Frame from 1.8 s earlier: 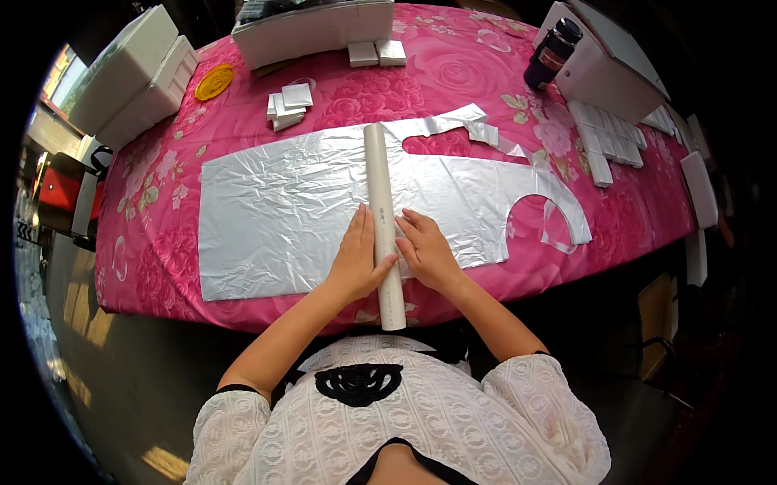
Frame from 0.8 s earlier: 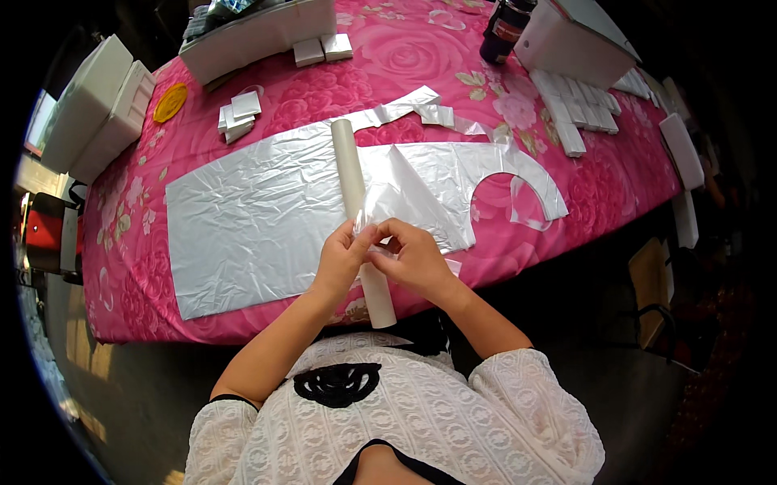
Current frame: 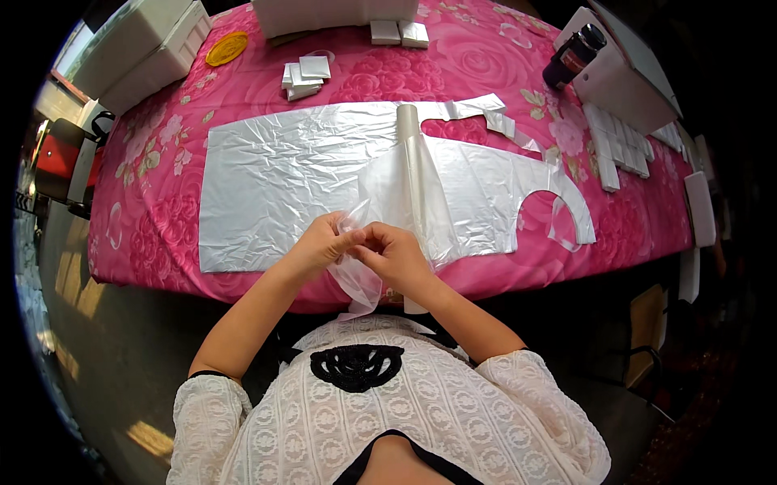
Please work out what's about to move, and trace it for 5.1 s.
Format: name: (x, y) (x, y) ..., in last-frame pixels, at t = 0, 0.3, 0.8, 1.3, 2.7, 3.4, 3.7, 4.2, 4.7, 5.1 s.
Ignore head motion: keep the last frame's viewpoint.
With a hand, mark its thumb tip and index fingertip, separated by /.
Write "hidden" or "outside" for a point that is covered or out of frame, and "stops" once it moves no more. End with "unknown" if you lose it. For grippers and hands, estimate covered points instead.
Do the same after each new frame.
white plastic pipe: (414, 204) (414, 204) (414, 204) (410, 207) (411, 206) (411, 206) (411, 206) (411, 206) (368, 207) (251, 214)
thin white plastic apron: (358, 198) (355, 197) (335, 196) (316, 193) (320, 195) (311, 188) (304, 196) (316, 197) (292, 194) (273, 200)
left hand: (363, 235)/(354, 236) (334, 223)/(328, 228) (274, 213)/(274, 212) (215, 178)/(225, 161) (396, 229)/(393, 187) (386, 175)/(362, 126) (345, 157)/(325, 133) (224, 210)/(219, 206) (179, 229)/(170, 220) (235, 282)/(221, 263)
right hand: (352, 254)/(355, 243) (460, 204)/(461, 207) (429, 278)/(449, 274) (414, 298)/(428, 297) (413, 114)/(409, 118) (464, 66)/(425, 48) (367, 140)/(353, 93) (623, 136)/(607, 128) (335, 262)/(323, 238) (262, 227)/(249, 203)

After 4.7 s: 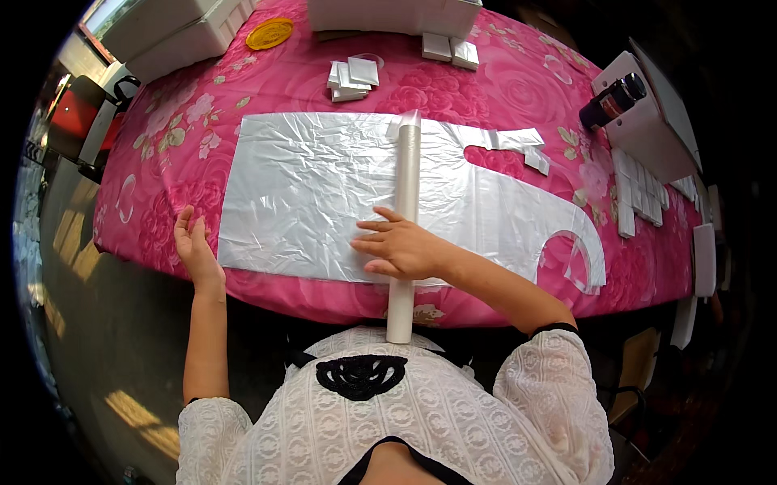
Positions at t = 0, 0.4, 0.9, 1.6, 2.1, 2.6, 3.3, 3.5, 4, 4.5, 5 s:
white plastic pipe: (404, 228) (281, 216) (253, 215) (332, 190) (345, 247) (337, 268) (329, 319) (377, 272) (380, 221) (427, 195) (397, 244)
thin white plastic apron: (319, 196) (284, 198) (254, 189) (339, 146) (358, 226) (351, 245) (431, 200) (409, 199) (404, 195) (392, 209) (391, 224)
left hand: (199, 218)/(190, 207) (253, 281)/(240, 260) (270, 308)/(265, 294) (320, 312)/(344, 295) (313, 297)/(327, 307) (309, 325)/(326, 332) (278, 364)/(291, 348) (309, 301)/(315, 277) (381, 310)/(394, 260) (391, 323)/(398, 269) (386, 325)/(408, 287)
right hand: (364, 278)/(353, 251) (291, 231)/(279, 204) (241, 205)/(256, 156) (313, 169)/(317, 155) (375, 175)/(377, 174) (388, 180)/(388, 185) (487, 134)/(485, 137) (447, 135)/(446, 139) (436, 130)/(440, 129) (455, 216)/(454, 189) (431, 249)/(417, 224)

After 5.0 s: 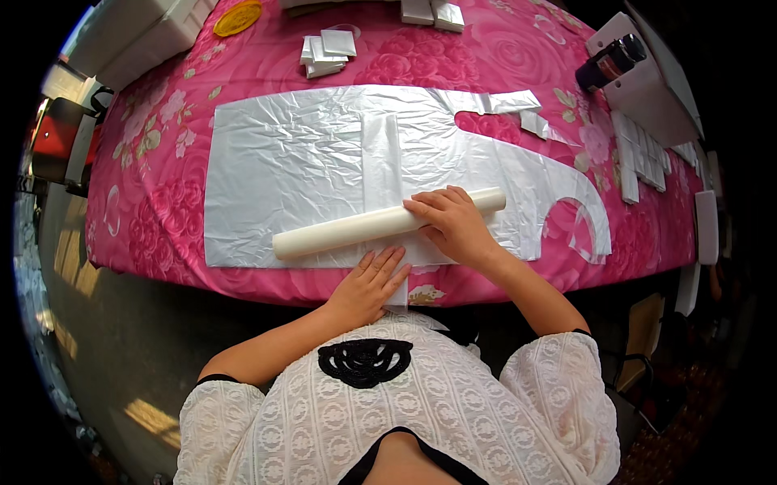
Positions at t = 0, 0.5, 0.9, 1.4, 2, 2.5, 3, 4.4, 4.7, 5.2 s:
white plastic pipe: (391, 222) (375, 117) stops
thin white plastic apron: (384, 200) (385, 210) (384, 216) (386, 196) (382, 174) (382, 178) (382, 210) (374, 185) (301, 281) (336, 86)
left hand: (386, 307)/(406, 266) (375, 306)/(399, 284) (372, 292)/(393, 263) (372, 241)/(368, 209) (391, 252)/(383, 203) (370, 221)/(372, 215) (373, 252)/(370, 220) (326, 280)/(332, 273) (306, 306)/(315, 306) (280, 150)/(273, 134)
right hand: (427, 225)/(410, 200) (410, 141)/(387, 117) (406, 258)/(385, 234) (402, 216)/(400, 212) (398, 204)/(402, 180) (405, 198)/(388, 178) (406, 223)/(397, 218) (345, 213)/(343, 175) (291, 305)/(278, 275) (344, 90)/(347, 88)

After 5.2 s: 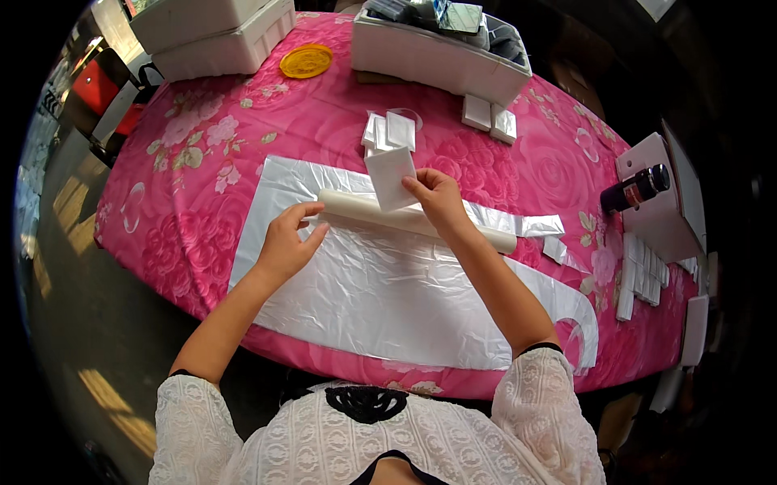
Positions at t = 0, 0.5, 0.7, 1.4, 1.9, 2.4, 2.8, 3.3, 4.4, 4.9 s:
thin white plastic apron: (392, 178) (400, 141) (399, 139) hidden hidden hidden hidden hidden hidden hidden
stack of folded white aprons: (388, 133) (394, 142) (394, 140) (389, 247) (393, 263) (395, 269) (394, 269) (394, 271) (446, 112) (450, 109)
left hand: (327, 229)/(322, 208) (385, 135)/(373, 139) (385, 133)/(379, 135) (398, 263)/(377, 219) (405, 290)/(383, 235) (396, 280)/(389, 248) (394, 276)/(388, 247) (394, 276)/(388, 248) (444, 106)/(433, 102) (440, 91)/(425, 84)
right hand: (399, 186)/(401, 183) (407, 152)/(418, 148) (406, 151)/(417, 148) (377, 262)/(384, 219) (385, 272)/(390, 252) (388, 268)/(391, 257) (387, 267)/(391, 257) (386, 268)/(390, 257) (377, 273)/(381, 264) (380, 271)/(383, 262)

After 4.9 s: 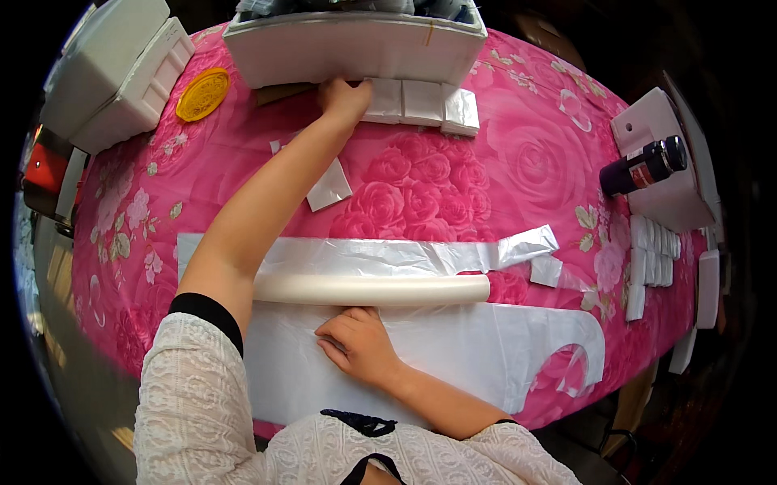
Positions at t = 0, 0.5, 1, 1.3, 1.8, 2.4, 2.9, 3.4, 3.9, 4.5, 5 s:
white plastic pipe: (368, 290) (363, 277) (404, 367) (431, 369) (436, 379) (435, 366) (433, 379) (437, 384) (437, 384) (416, 384) (241, 363)
thin white plastic apron: (398, 330) (398, 330) (398, 330) (373, 266) (373, 297) (326, 299) (323, 334) (316, 329) (314, 305) (296, 348) (245, 332)
left hand: (362, 82)/(343, 76) (318, 362)/(325, 345) (416, 397)/(411, 355) (438, 396)/(441, 353) (402, 383)/(403, 378) (259, 342)/(269, 327) (413, 368)/(417, 330) (415, 370)/(417, 332) (418, 371)/(419, 334) (291, 424)/(280, 398) (238, 428)/(227, 406)
right hand: (324, 344)/(323, 336) (408, 300)/(405, 267) (479, 344)/(485, 317) (576, 313)/(581, 304) (413, 443)/(420, 432) (417, 435)/(438, 426) (421, 410)/(441, 402) (537, 228)/(524, 218) (248, 368)/(254, 317) (391, 417)/(379, 382) (256, 382)/(235, 349)

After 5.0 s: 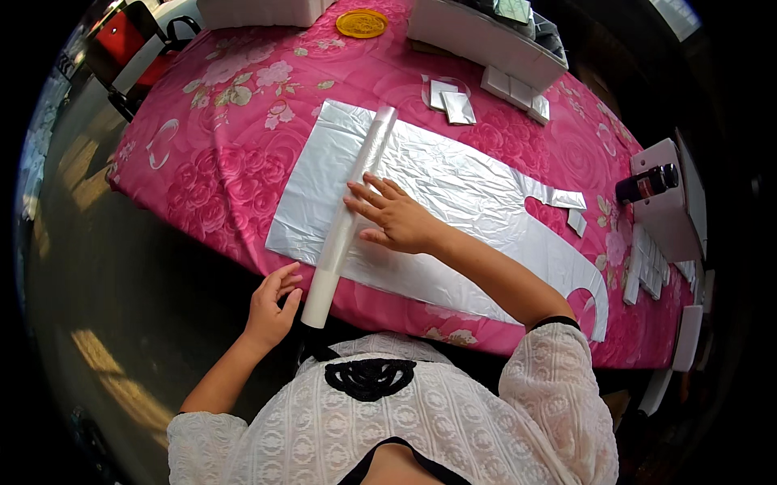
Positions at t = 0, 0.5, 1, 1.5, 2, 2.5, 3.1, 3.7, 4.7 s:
white plastic pipe: (346, 213) (317, 204) (424, 195) (411, 265) (380, 285) (337, 316) (435, 239) (473, 225) (463, 171)
thin white plastic apron: (352, 194) (322, 174) (430, 153) (422, 245) (395, 264) (487, 227) (453, 222) (443, 238) (434, 253)
left hand: (296, 291)/(294, 264) (315, 298)/(322, 281) (386, 320)/(405, 302) (375, 302)/(374, 308) (349, 334)/(356, 328) (296, 358)/(302, 348) (416, 303)/(436, 272) (428, 339)/(442, 289) (400, 325)/(427, 315)
right hand: (355, 233)/(345, 200) (300, 181)/(325, 151) (433, 173)/(412, 145) (461, 194)/(460, 190) (445, 211)/(441, 216) (546, 188)/(542, 190) (484, 173)/(483, 174) (497, 251)/(501, 226) (480, 222)/(465, 195)

